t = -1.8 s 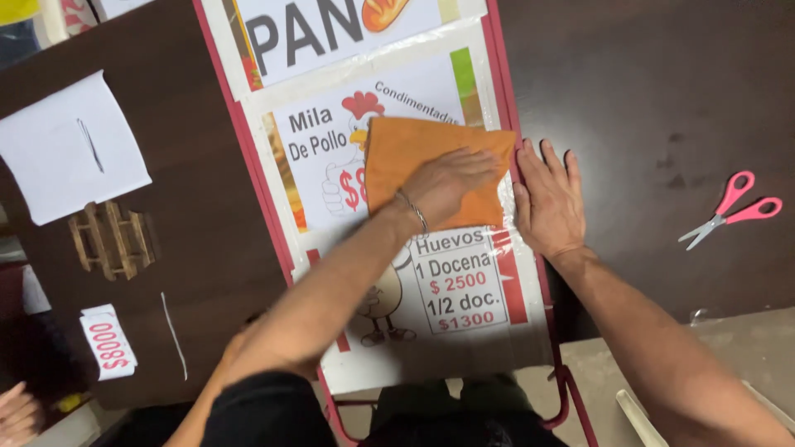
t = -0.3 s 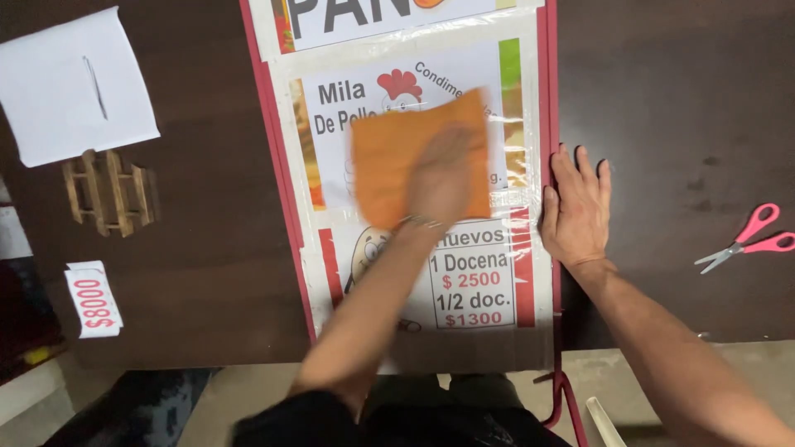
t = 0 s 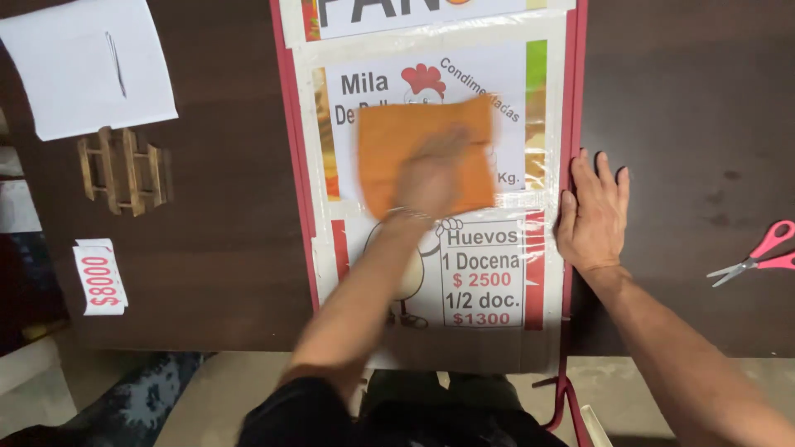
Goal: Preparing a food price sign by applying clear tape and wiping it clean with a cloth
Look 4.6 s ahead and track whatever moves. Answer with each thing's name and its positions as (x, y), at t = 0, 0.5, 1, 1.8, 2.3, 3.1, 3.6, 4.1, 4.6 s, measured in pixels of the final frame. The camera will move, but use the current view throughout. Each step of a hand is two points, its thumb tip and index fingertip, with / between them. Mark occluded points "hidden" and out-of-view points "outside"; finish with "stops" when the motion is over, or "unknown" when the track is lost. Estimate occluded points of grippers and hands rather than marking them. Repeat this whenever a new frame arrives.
orange cloth: (425, 158) (458, 149) (410, 164) (309, 179) (299, 200) (314, 193) (301, 207) (321, 190) (352, 211)
left hand: (444, 165)/(465, 134) (503, 153)/(512, 132) (446, 163)/(453, 141) (329, 175)/(344, 143) (315, 187)/(334, 182) (354, 178)/(361, 157) (321, 207)/(350, 182) (365, 187)/(380, 176) (391, 186)/(394, 174)

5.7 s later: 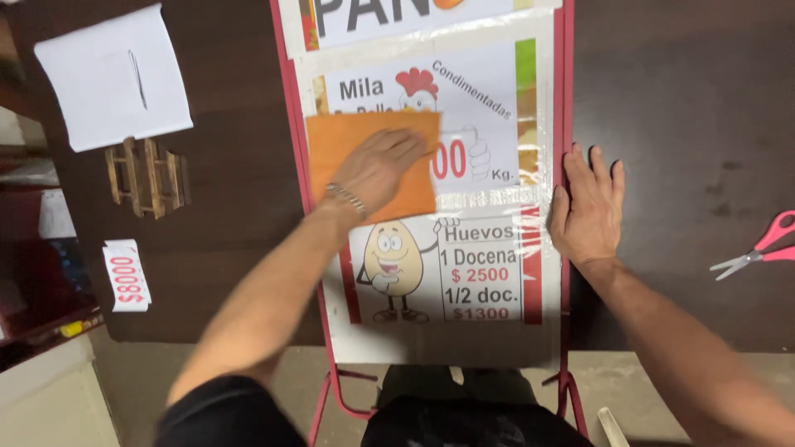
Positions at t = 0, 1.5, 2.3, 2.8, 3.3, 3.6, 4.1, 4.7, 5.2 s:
orange cloth: (373, 166) (464, 160) (316, 190) (299, 187) (300, 175) (310, 179) (400, 198) (430, 198) (204, 320)
left hand: (395, 163)/(425, 145) (497, 175)/(530, 152) (322, 182)/(338, 151) (334, 178)/(349, 155) (303, 187)/(332, 169) (348, 202)/(358, 203) (447, 205)/(460, 189) (418, 188)/(423, 166) (148, 288)/(133, 319)
right hand: (559, 187)/(567, 153) (556, 186)/(565, 153) (560, 187)/(566, 150) (561, 189)/(566, 153) (559, 189)/(565, 152) (558, 189)/(562, 154) (556, 182)/(562, 148) (553, 181)/(560, 146) (558, 173)/(577, 136)

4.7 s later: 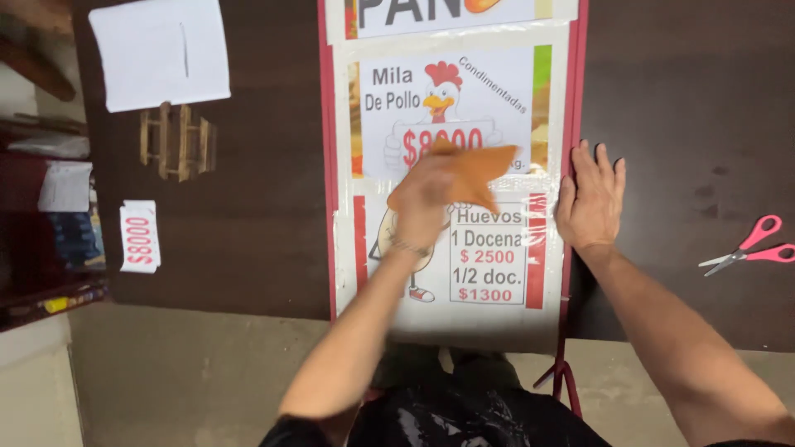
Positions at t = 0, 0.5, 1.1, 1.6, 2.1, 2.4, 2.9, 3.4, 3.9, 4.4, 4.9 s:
orange cloth: (457, 176) (230, 272) (257, 226) stops
strip of clear tape: (702, 344) (702, 344) (702, 344) (702, 344) (703, 339) (709, 349) outside outside outside outside (391, 326)
left hand: (446, 168)/(454, 146) (176, 240)/(158, 268) (377, 290)/(379, 264) (428, 420)/(425, 392) (389, 439)/(384, 414) (399, 433)/(395, 405) (510, 437)/(497, 387) outside outside (227, 396)/(233, 387) (300, 299)/(295, 293)
right hand: (566, 179)/(574, 147) (570, 172)/(589, 141) (708, 417)/(686, 408) (639, 391)/(634, 383) (694, 330)/(687, 318) (698, 326)/(688, 331) outside/(787, 440) outside outside/(575, 413) (521, 367)/(511, 343) (523, 305)/(524, 297)

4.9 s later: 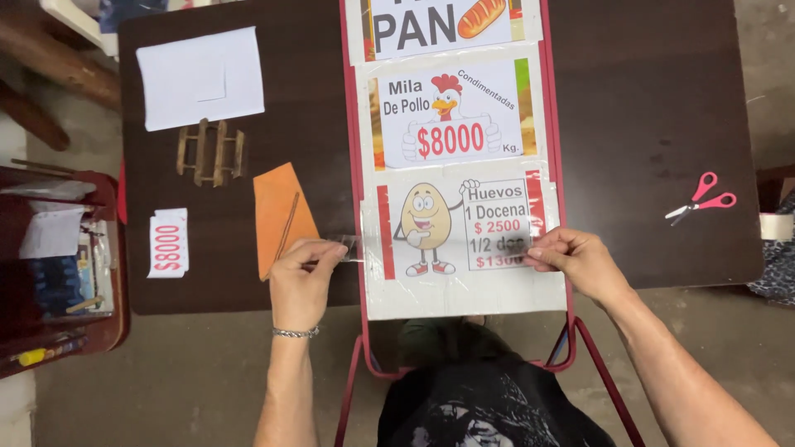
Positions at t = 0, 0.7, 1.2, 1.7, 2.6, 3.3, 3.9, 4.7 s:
strip of clear tape: (435, 248) (422, 143) (355, 172) (374, 159) (451, 122) (452, 120) (450, 126) (452, 128)
left hand: (346, 253)/(342, 246) (403, 175)/(381, 191) (319, 200)/(313, 213) (308, 134)/(294, 134) (372, 152)/(374, 167) (375, 154)/(377, 171) stops
right hand: (530, 253)/(529, 248) (489, 247)/(483, 142) (410, 224)/(392, 210) (472, 229)/(468, 231) (544, 132)/(546, 137) (541, 127)/(540, 140) (539, 137)/(539, 149) (541, 143)/(540, 151)

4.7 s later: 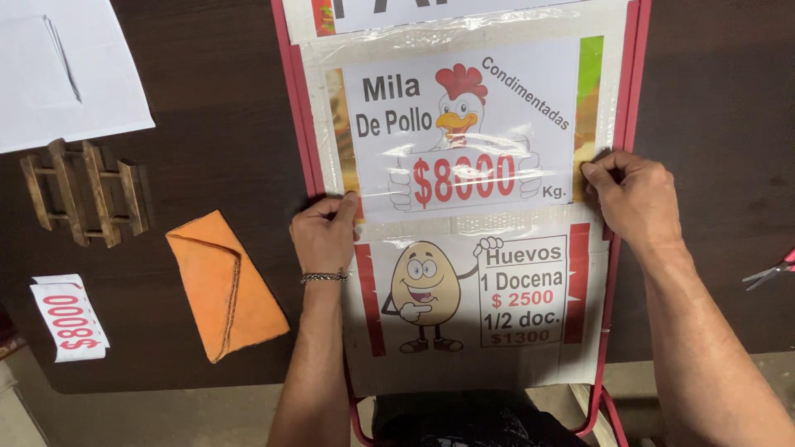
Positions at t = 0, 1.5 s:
left hand: (355, 193)/(360, 218) (353, 200)/(345, 228)

